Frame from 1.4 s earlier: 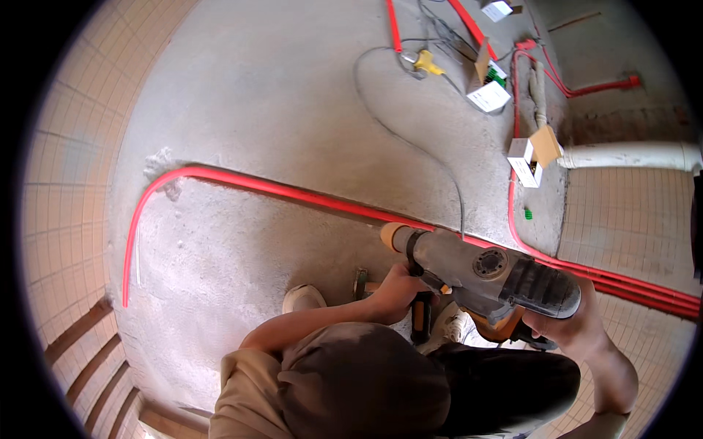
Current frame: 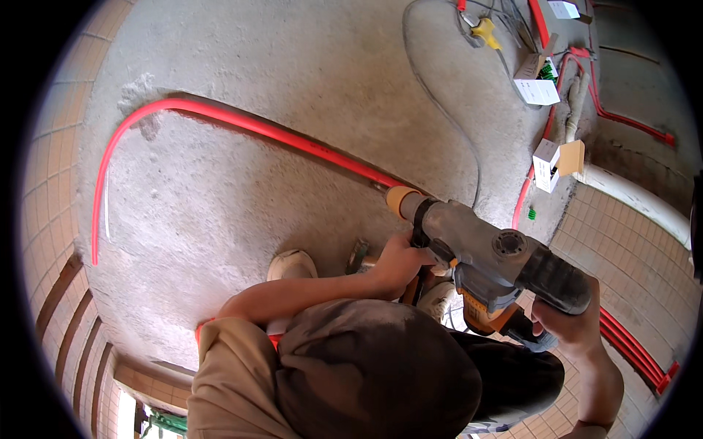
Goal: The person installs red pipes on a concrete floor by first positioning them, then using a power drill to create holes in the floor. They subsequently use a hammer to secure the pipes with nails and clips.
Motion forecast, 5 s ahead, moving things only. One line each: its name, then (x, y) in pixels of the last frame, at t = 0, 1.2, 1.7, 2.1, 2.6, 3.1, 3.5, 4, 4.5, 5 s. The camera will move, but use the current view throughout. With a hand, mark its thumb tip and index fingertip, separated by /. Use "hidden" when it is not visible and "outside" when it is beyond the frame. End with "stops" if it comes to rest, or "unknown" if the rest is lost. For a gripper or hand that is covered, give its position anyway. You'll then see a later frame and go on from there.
gray and orange power drill: (489, 263) (412, 294) (436, 417) hidden (51, 211) (72, 128) (92, 111) (57, 150) (60, 160) (63, 172)
left hand: (436, 257)/(440, 247) (420, 237)/(426, 229) (460, 262)/(461, 250) (355, 164)/(357, 150) (223, 87)/(225, 85) (224, 80)/(228, 78) (228, 80)/(235, 84) (221, 80)/(230, 83) stops
right hand: (540, 305)/(535, 295) (505, 296)/(507, 291) (572, 333)/(574, 302) (572, 338)/(581, 286) (96, 47)/(107, 30) unknown

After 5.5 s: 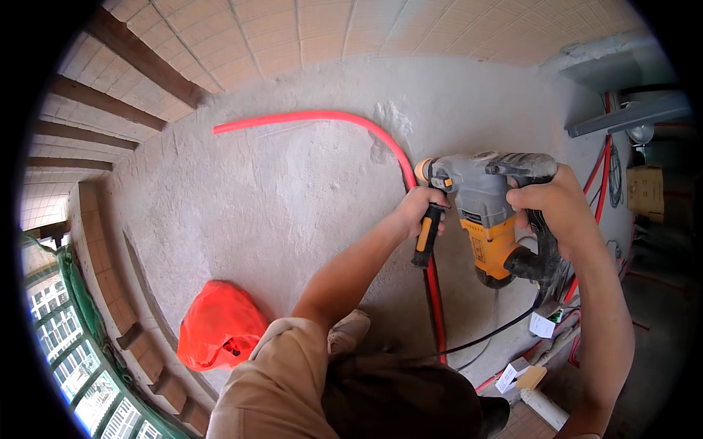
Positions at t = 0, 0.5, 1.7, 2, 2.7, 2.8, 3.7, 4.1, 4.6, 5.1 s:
gray and orange power drill: (489, 203) (579, 287) outside outside stops
long red pipe with a bent end: (432, 280) (432, 280) (432, 280) (432, 280) (432, 280) (432, 280) (432, 280) (432, 280) (451, 333) (456, 327)
block of green wall plugs: (477, 399) (477, 399) (477, 399) (477, 399) (481, 371) (481, 368) (466, 330) (510, 340) stops
single green wall plug: hidden hidden hidden hidden hidden hidden hidden (445, 294) (437, 292) (428, 291)
left hand: (446, 201)/(445, 206) (502, 253)/(501, 241) (471, 325)/(468, 320) (485, 358)/(485, 351) (486, 371)/(485, 367) (483, 366)/(485, 363) (460, 308)/(460, 306) (434, 287)/(439, 285) (431, 290)/(436, 290) (415, 285)/(418, 282)
right hand: (518, 196)/(518, 192) (603, 335)/(609, 300) outside (447, 429)/(451, 428) (477, 381)/(480, 381) (478, 373)/(479, 368) (462, 333)/(464, 323) (450, 348)/(456, 343) (425, 336)/(428, 334) (427, 324)/(430, 322)

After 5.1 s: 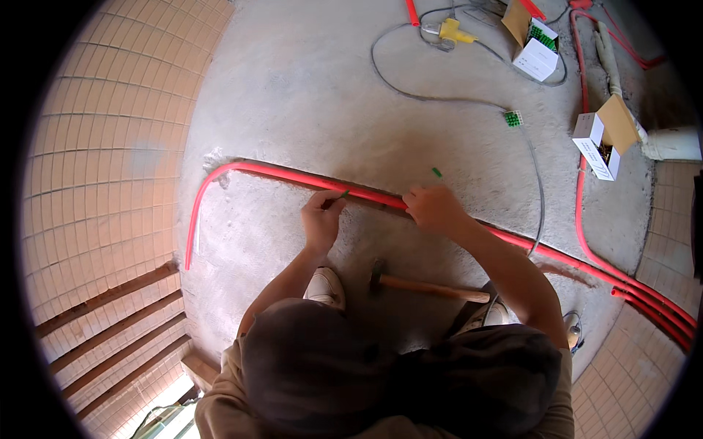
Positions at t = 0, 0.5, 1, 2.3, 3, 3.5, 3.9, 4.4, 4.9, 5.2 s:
wooden-handled hammer: (426, 288) (426, 288) (426, 288) (425, 285) (441, 250) (448, 226) (451, 221) (475, 228) (510, 231) (487, 182)
long red pipe with a bent end: (373, 195) (374, 183) (386, 195) (402, 199) (398, 188) (403, 187) (408, 186) (403, 200) (362, 192) (362, 192)
single green wall plug: (344, 194) (357, 206) hidden hidden hidden (388, 204) (388, 204) hidden hidden hidden
single green wall plug: (437, 172) (437, 172) (437, 172) (437, 172) (437, 172) (437, 172) (437, 172) (437, 172) (307, 158) (247, 156)
left hand: (342, 200)/(341, 195) (368, 207)/(366, 204) (380, 208)/(376, 207) (381, 202)/(371, 198) (365, 189)/(365, 173) (370, 189)/(367, 173) (370, 188)/(366, 175) (369, 196)/(364, 185) (432, 181)/(436, 175) (259, 159)/(259, 152)
right hand: (413, 210)/(415, 204) (411, 203)/(415, 196) (407, 203)/(411, 195) (434, 297)/(434, 281) (443, 276)/(444, 263) (450, 245)/(452, 235) (450, 240)/(455, 230) (482, 250)/(479, 245) (505, 265)/(501, 263) (500, 217)/(500, 223)

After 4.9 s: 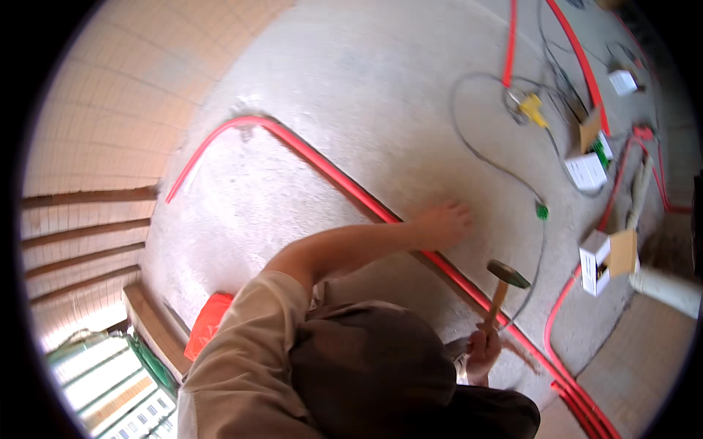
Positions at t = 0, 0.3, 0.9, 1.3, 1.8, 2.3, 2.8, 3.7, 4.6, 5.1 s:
wooden-handled hammer: (497, 302) (502, 257) (346, 148) (378, 160) (364, 158) (312, 146) (310, 128) (383, 180) (421, 327) (421, 327)
long red pipe with a bent end: (376, 205) (376, 205) (376, 205) (376, 205) (376, 205) (348, 183) (366, 184) (371, 202) (433, 261) (433, 261)
single green wall plug: (350, 157) (286, 123) (280, 126) (283, 126) (282, 125) (281, 124) (280, 123) hidden hidden hidden
left hand: (450, 230)/(455, 226) (295, 130)/(298, 124) (275, 132)/(276, 128) (281, 131)/(282, 129) (284, 130)/(281, 130) (265, 136)/(264, 126) (267, 135)/(266, 125) (268, 128)/(268, 122) (323, 205)/(327, 202) (341, 254)/(342, 246)
right hand: (481, 331)/(477, 327) (503, 295)/(499, 298) (353, 181)/(352, 195) (373, 187)/(372, 204) (360, 185)/(360, 200) (321, 170)/(330, 160) (311, 152)/(323, 145) (408, 213)/(419, 205) (598, 265)/(597, 260) (593, 265)/(595, 265)

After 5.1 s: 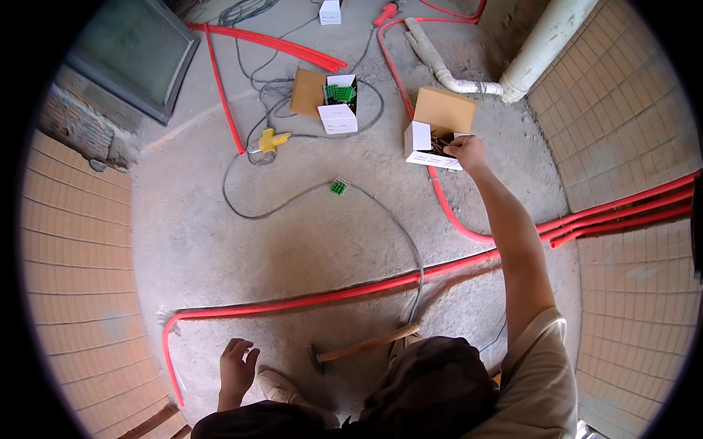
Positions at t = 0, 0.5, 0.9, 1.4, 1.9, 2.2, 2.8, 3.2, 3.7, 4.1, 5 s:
wooden-handled hammer: (362, 346) (362, 346) (362, 346) (362, 346) (368, 342) (353, 345) (359, 344) (356, 345) (340, 325) (317, 288) (328, 313)
brass hook nail: hidden hidden hidden (297, 239) (267, 260) stops
brass hook nail: hidden hidden hidden hidden hidden hidden hidden (280, 323) (268, 315) (270, 316) (281, 304)
left hand: (254, 352)/(250, 347) (280, 336)/(276, 331) (280, 345)/(275, 341) (277, 287)/(278, 282) (220, 290)/(218, 286) (293, 319)/(290, 319) (305, 307)/(304, 311) (284, 318)/(281, 318) (268, 316)/(265, 312) (275, 313)/(273, 310) (280, 302)/(281, 296)
right hand: (447, 149)/(450, 146) (445, 146)/(448, 145) (452, 130)/(460, 134) (302, 236)/(312, 228) (385, 347)/(376, 337) (351, 338)/(347, 324) (345, 352)/(346, 347) (356, 353)/(350, 345) (341, 336)/(349, 324) (321, 300)/(331, 290) (340, 324)/(333, 312)

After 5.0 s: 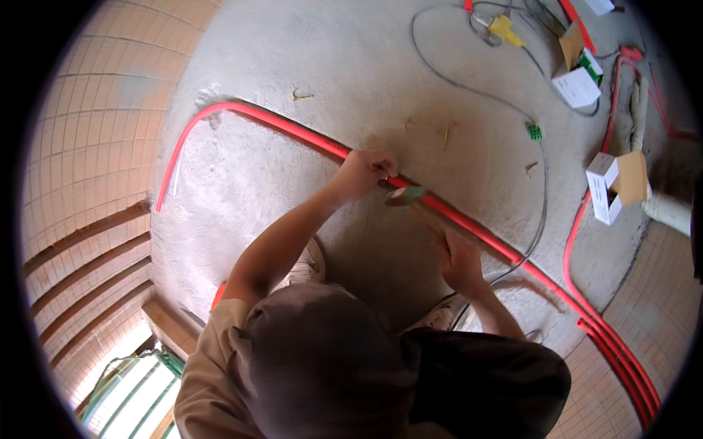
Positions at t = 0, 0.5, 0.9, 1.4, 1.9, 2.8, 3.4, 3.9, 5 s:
wooden-handled hammer: (433, 226) (424, 225) (440, 229) (429, 205) (428, 178) (439, 200) (419, 226) (451, 237) (422, 217)
left hand: (384, 172)/(393, 168) (387, 174)/(396, 168) (378, 179)/(389, 170) (376, 179)/(382, 166) (374, 178)/(381, 164) (384, 178)/(394, 162) (386, 177)/(397, 167) (375, 164)/(383, 156) (366, 170)/(363, 164)
right hand: (437, 245)/(439, 229) (431, 240)/(436, 221) (441, 248)/(447, 230) (429, 223)/(443, 214) (422, 199)/(443, 197) (443, 225)/(448, 217) (429, 242)/(434, 224) (439, 246)/(445, 227) (429, 236)/(433, 216)

